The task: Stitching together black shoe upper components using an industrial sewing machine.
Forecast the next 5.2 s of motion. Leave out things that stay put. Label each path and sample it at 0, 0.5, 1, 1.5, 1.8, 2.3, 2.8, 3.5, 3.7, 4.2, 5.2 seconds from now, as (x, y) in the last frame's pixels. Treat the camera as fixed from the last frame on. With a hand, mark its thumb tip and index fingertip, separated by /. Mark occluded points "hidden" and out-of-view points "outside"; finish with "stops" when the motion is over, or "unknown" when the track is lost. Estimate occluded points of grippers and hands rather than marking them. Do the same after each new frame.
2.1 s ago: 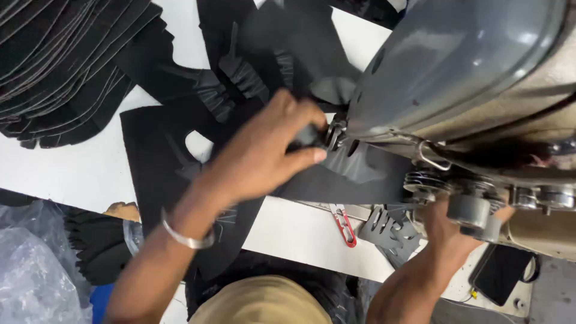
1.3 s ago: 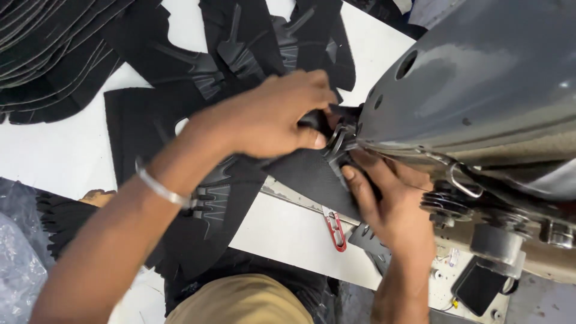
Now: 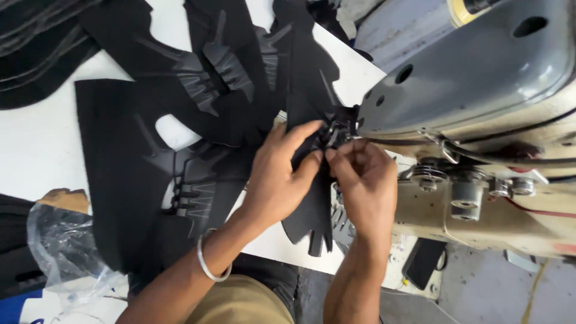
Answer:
left hand: (316, 154)/(318, 123) (323, 158)/(323, 128) (331, 157)/(330, 128) (332, 160)/(327, 129) (334, 162)/(329, 130) (338, 158)/(327, 129) (339, 163)/(330, 128) (329, 158)/(320, 117) (327, 157)/(323, 112) (320, 150)/(340, 112) (332, 141)/(361, 135)
right hand: (332, 152)/(338, 160) (352, 160)/(347, 169) (347, 155)/(342, 167) (354, 161)/(351, 164) (350, 161)/(349, 169) (345, 163)/(342, 171) (350, 165)/(351, 169) (346, 155)/(363, 138) (332, 163)/(338, 159) (329, 167)/(343, 144) (328, 158)/(353, 148)

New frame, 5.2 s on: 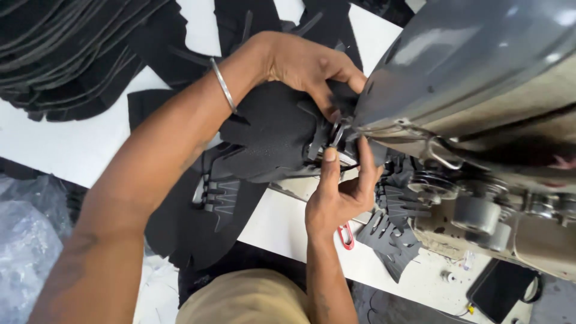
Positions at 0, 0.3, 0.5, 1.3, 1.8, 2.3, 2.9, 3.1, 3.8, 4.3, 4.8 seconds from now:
black shoe upper with grey overlays: (311, 135) (311, 137) (316, 147) (322, 144) (322, 131) (317, 128) (292, 134) (286, 143) (302, 119) (313, 123) (313, 125)
left hand: (332, 130)/(372, 123) (332, 131)/(366, 122) (318, 145)/(354, 109) (317, 147)/(320, 96) (319, 138)/(317, 87) (313, 128)/(305, 79) (332, 171)/(333, 163) (336, 176)/(333, 168) (324, 155)/(316, 141) (312, 151)/(319, 129) (312, 151)/(313, 114)
right hand: (332, 150)/(363, 138) (333, 154)/(363, 142) (341, 161)/(361, 142) (342, 153)/(348, 126) (346, 148)/(347, 114) (390, 218)/(389, 191) (432, 188)/(442, 178) (363, 162)/(366, 149) (343, 169)/(351, 143) (318, 176)/(334, 153) (352, 169)/(359, 157)

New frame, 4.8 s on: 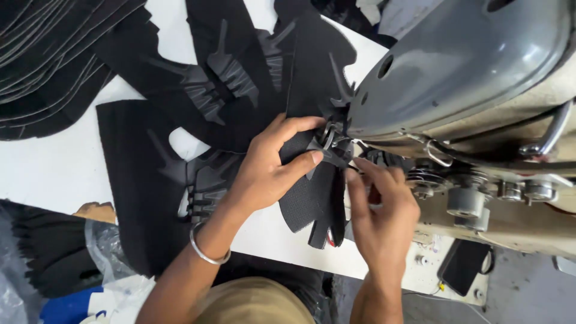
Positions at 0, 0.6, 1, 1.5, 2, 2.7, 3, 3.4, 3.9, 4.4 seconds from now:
black shoe upper with grey overlays: (320, 131) (314, 126) (318, 128) (326, 134) (318, 139) (314, 141) (316, 143) (313, 138) (305, 132) (303, 131)
left hand: (321, 155)/(320, 120) (316, 148)/(315, 115) (321, 149)/(320, 116) (327, 160)/(327, 124) (320, 159)/(323, 125) (316, 160)/(319, 125) (315, 161)/(320, 126) (314, 158)/(320, 123) (312, 152)/(309, 117) (315, 154)/(303, 113)
right hand: (358, 169)/(363, 158) (345, 151)/(352, 158) (349, 159)/(354, 154) (345, 157)/(353, 150) (346, 167)/(351, 155) (346, 174)/(349, 167) (347, 157)/(355, 171) (343, 161)/(341, 172) (331, 155)/(328, 162) (338, 154)/(338, 170)

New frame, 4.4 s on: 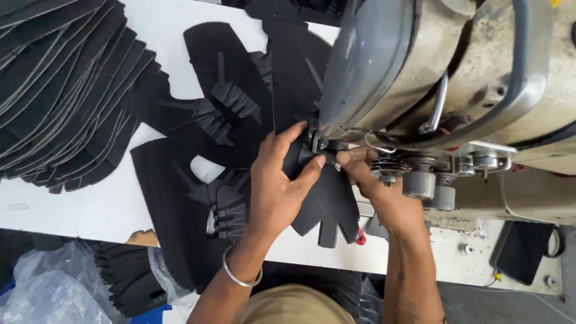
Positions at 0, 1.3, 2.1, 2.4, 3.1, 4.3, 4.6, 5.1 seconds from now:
black shoe upper with grey overlays: (309, 140) (317, 142) (307, 150) (307, 142) (319, 138) (324, 136) (319, 136) (298, 133)
left hand: (322, 159)/(304, 124) (312, 154)/(325, 107) (307, 141)/(340, 120) (314, 141)/(339, 133) (311, 159)/(313, 122) (303, 152)/(310, 128) (303, 156)/(308, 132) (327, 172)/(312, 150)
right hand: (347, 156)/(350, 171) (332, 168)/(339, 140) (319, 163)/(347, 141) (322, 160)/(344, 150) (367, 202)/(414, 190) (362, 198)/(385, 151) (364, 192)/(390, 153) (381, 155)/(396, 133)

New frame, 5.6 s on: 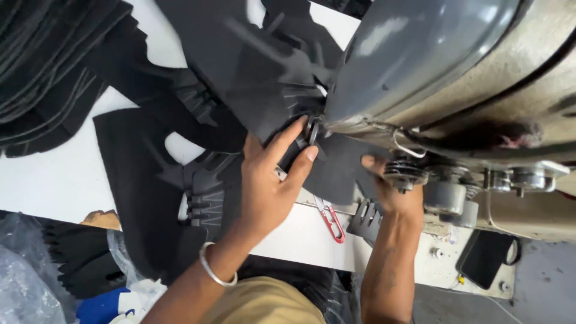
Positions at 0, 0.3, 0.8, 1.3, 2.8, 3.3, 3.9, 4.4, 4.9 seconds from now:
black shoe upper with grey overlays: (292, 103) (310, 125) (313, 122) (315, 121) (307, 72) stops
grey slotted overlay piece: (365, 221) (365, 221) (365, 221) (365, 221) (365, 221) (365, 221) (365, 221) (365, 221) (427, 210)
left hand: (312, 150)/(301, 120) (299, 144)/(309, 106) (305, 150)/(303, 107) (310, 144)/(305, 99) (262, 97)/(246, 67) (276, 84)/(265, 60) (266, 81)/(266, 50) (267, 80)/(265, 60) (266, 85)/(257, 61)
right hand: (369, 160)/(383, 141) (340, 188)/(350, 165) (330, 191)/(366, 160) (327, 195)/(374, 163) (417, 310)/(421, 295) unknown

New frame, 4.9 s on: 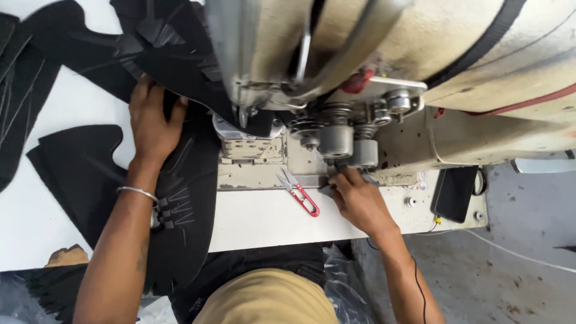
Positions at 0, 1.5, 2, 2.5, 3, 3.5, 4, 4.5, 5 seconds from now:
black shoe upper with grey overlays: (153, 202) (153, 202) (153, 202) (153, 202) (169, 192) (166, 202) (166, 215) (189, 222) (189, 220)
grey slotted overlay piece: (347, 184) (354, 202) (354, 202) (337, 198) (224, 199) (311, 204) (233, 220) (262, 217) (171, 229)
left hand: (182, 101)/(166, 81) (173, 103)/(156, 81) (174, 102)/(157, 81) (107, 155)/(79, 131) (122, 226)/(66, 229) (62, 319)/(52, 288) (100, 283)/(83, 246) (117, 265)/(114, 242) (110, 242)/(113, 256)
right hand: (337, 194)/(333, 179) (336, 124)/(349, 110) (348, 121)/(353, 109) (336, 188)/(335, 183) (215, 198)/(215, 194) (305, 207)/(302, 196) (226, 225)/(219, 217) (253, 217)/(247, 210) (151, 224)/(152, 222)

